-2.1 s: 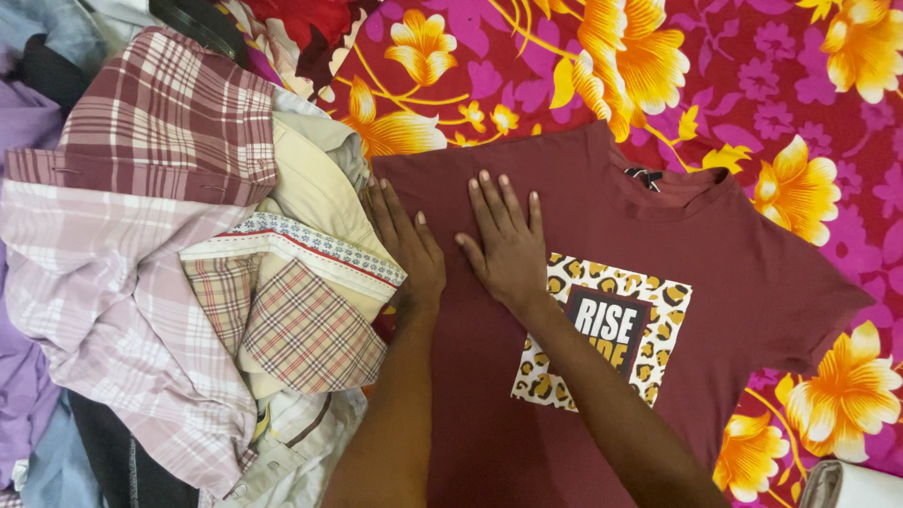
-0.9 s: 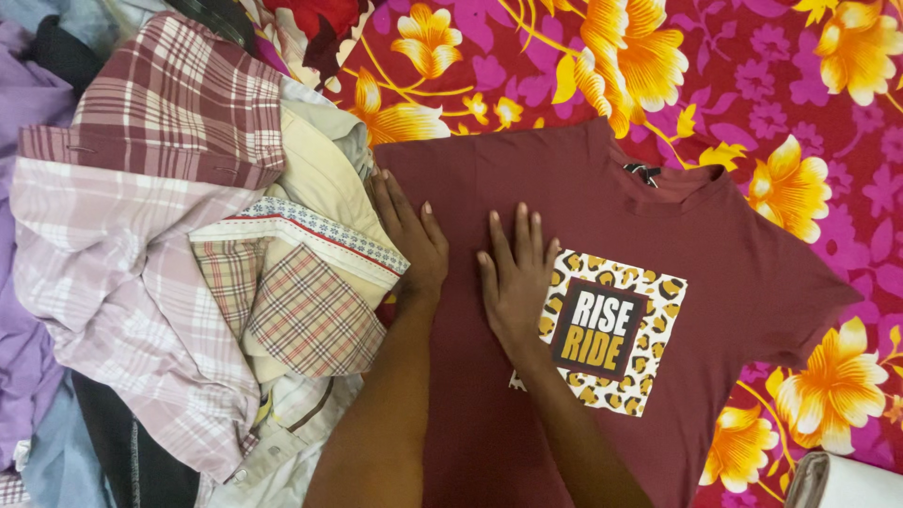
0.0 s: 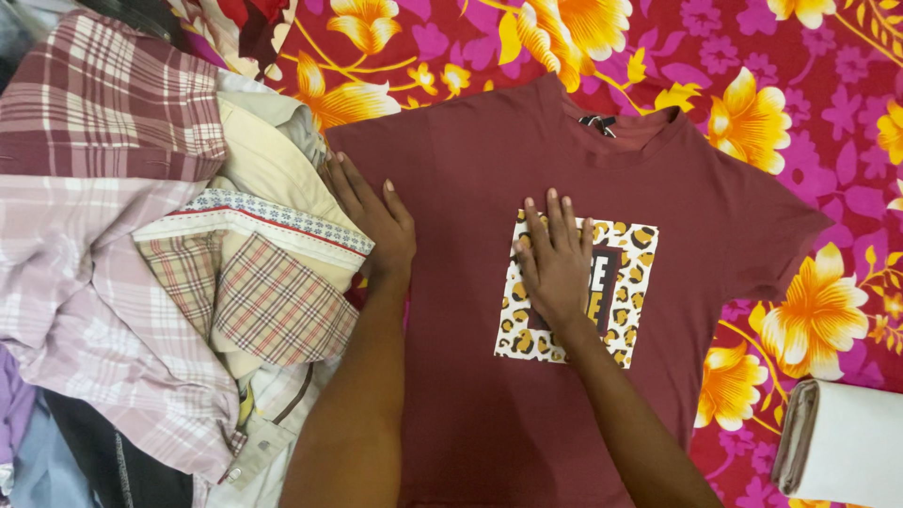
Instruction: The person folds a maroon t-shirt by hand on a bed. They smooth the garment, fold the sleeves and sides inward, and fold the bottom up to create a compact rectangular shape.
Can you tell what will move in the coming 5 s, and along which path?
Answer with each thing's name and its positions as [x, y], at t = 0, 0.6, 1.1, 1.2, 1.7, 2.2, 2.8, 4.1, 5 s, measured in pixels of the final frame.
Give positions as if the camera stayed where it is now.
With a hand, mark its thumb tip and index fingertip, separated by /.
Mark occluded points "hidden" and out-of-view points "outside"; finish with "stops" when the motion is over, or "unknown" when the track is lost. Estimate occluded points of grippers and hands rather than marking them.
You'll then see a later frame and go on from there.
maroon t-shirt: [567, 322] [567, 322] [567, 322] [567, 322] [567, 322] [560, 325] [537, 338] [627, 433] [637, 275]
left hand: [388, 183]/[339, 155] [507, 202]/[463, 170] [536, 229]/[510, 194] [536, 231]/[511, 194] [534, 226]/[511, 192] [532, 229]/[508, 195] [531, 242]/[497, 205] [558, 461]/[569, 407] [515, 134]/[484, 125]
right hand: [514, 240]/[528, 198] [533, 210]/[564, 168] [550, 227]/[574, 183] [579, 243]/[595, 195] [714, 169]/[746, 133] [660, 237]/[683, 227] [629, 309]/[639, 289] [857, 399]/[859, 415] [875, 194]/[887, 209]

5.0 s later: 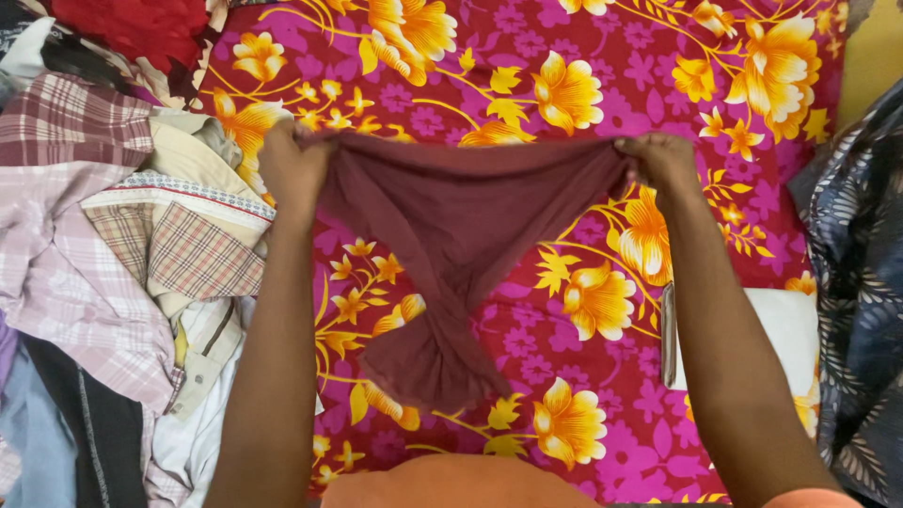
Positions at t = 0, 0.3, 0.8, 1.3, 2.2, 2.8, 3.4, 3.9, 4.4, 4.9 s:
maroon t-shirt: [459, 233] [448, 118] [443, 130] [434, 151] [436, 186] [449, 206] [448, 220] [448, 220] [450, 232] [454, 241]
left hand: [332, 144]/[309, 142] [357, 100]/[305, 85] [444, 245]/[429, 249] [378, 255]/[385, 256] [334, 287]/[336, 295] [324, 321]/[317, 327] [325, 349]/[320, 349] [323, 367]/[317, 361] [314, 390]/[309, 389] [336, 367]/[321, 370]
right hand: [620, 143]/[630, 152] [578, 120]/[593, 104] [452, 272]/[448, 266] [446, 254]/[452, 259] [535, 312]/[538, 306] [573, 343]/[571, 346] [566, 351]/[575, 348] [567, 358]/[571, 358] [591, 367]/[591, 379] [581, 358]/[592, 360]

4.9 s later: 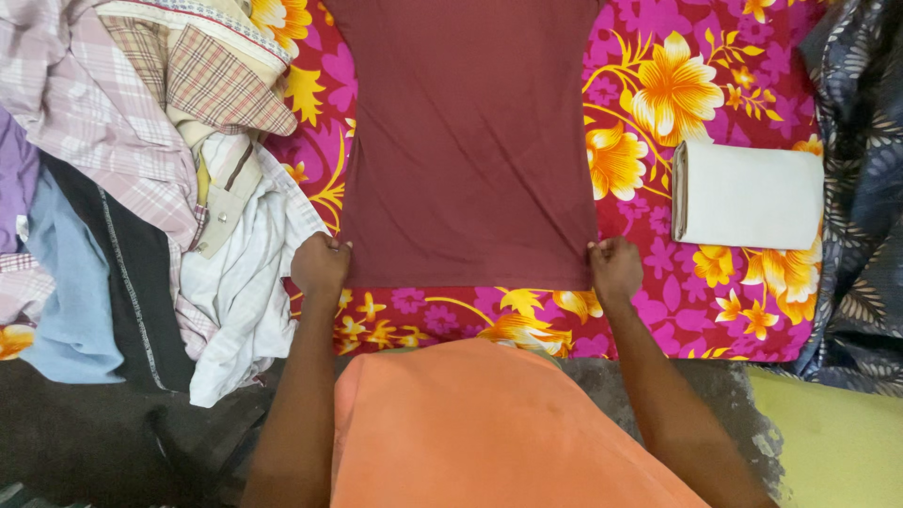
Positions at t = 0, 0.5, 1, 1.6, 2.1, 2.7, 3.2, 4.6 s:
maroon t-shirt: [470, 113] [464, 116] [465, 133] [473, 137] [465, 110] [461, 130] [465, 154] [472, 116]
left hand: [349, 245]/[334, 249] [334, 245]/[319, 236] [474, 175]/[467, 149] [509, 65]/[511, 90] [501, 70]/[509, 91] [505, 58]/[507, 88] [502, 63]/[507, 87] [559, 13]/outside
right hand: [592, 246]/[603, 249] [601, 247]/[605, 247] [582, 168]/[591, 176] [605, 38]/[608, 42] [525, 32]/outside [552, 34]/[564, 40] [653, 52]/[652, 51] [565, 25]/outside

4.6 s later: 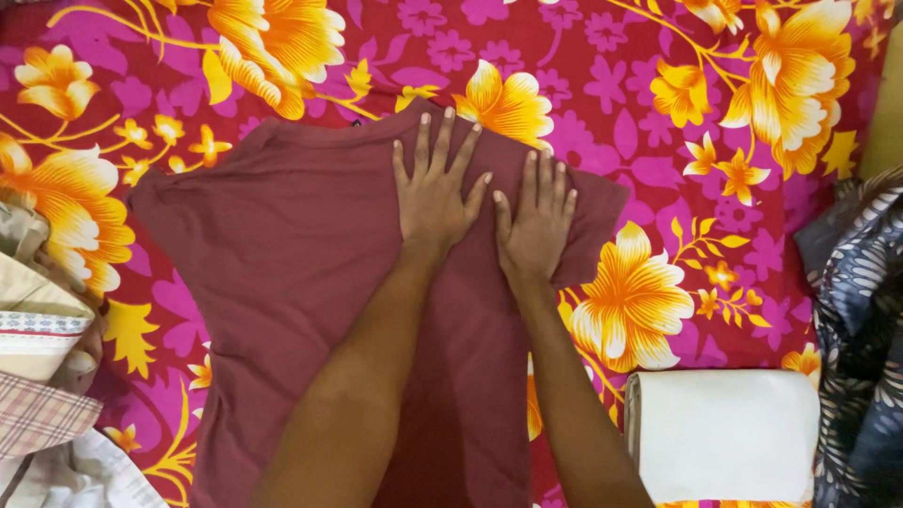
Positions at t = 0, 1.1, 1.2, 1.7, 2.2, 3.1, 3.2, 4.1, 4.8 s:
left hand: [488, 178]/[477, 123] [480, 165]/[464, 113] [480, 163]/[464, 113] [482, 164]/[464, 113] [480, 162]/[461, 111] [466, 222]/[437, 177] [458, 183]/[427, 138] [414, 231]/[387, 182] [463, 314]/[430, 271]
right hand: [497, 193]/[535, 153] [525, 266]/[564, 239] [544, 275]/[585, 252] [587, 278]/[604, 281] [467, 243]/[503, 206] [502, 252]/[536, 223] stops

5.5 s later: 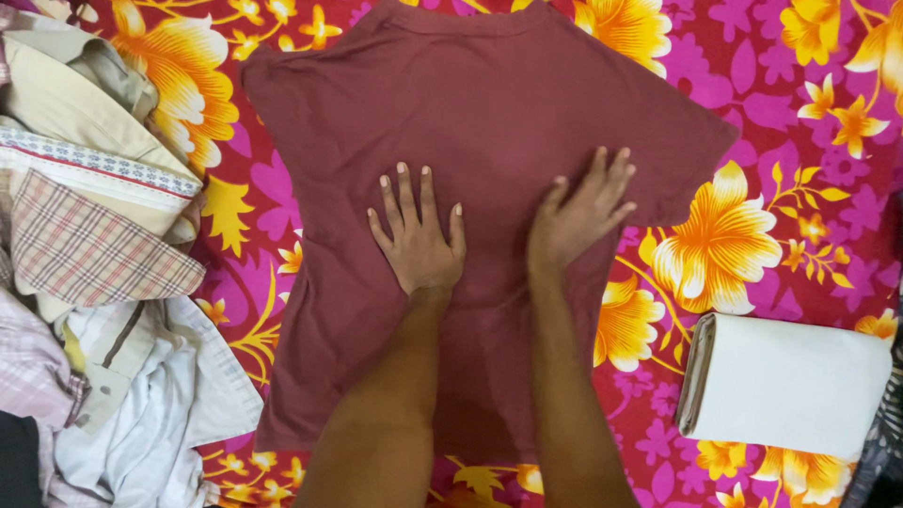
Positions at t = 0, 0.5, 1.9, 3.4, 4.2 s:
left hand: [455, 208]/[423, 171] [459, 208]/[427, 173] [452, 208]/[415, 177] [459, 303]/[422, 265] [456, 298]/[419, 263]
right hand: [563, 176]/[604, 151] [572, 247]/[620, 230] [580, 308]/[605, 281] [620, 362]/[656, 345] [540, 357]/[578, 329]

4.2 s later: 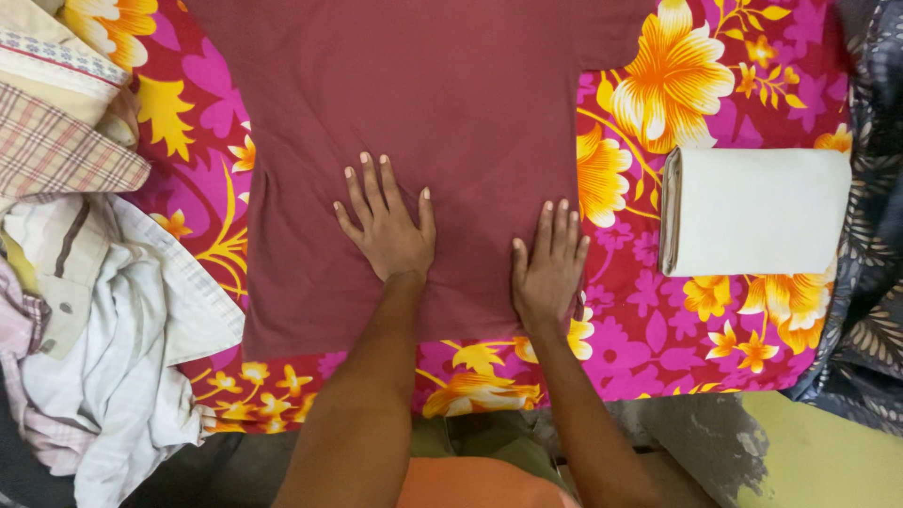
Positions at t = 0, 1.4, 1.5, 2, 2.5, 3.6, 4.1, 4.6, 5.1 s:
left hand: [425, 192]/[381, 160] [388, 260]/[351, 221] [387, 258]/[350, 221] [387, 257]/[351, 219] [386, 255]/[349, 219] [244, 254]/[210, 245] [221, 284]/[208, 296] [445, 231]/[443, 186] [281, 218]/[235, 172]
right hand: [519, 239]/[552, 205] [578, 258]/[595, 244] [590, 279]/[598, 289] [576, 317]/[588, 326] [459, 227]/[471, 190] [481, 222]/[483, 186] [479, 231]/[487, 196] stops

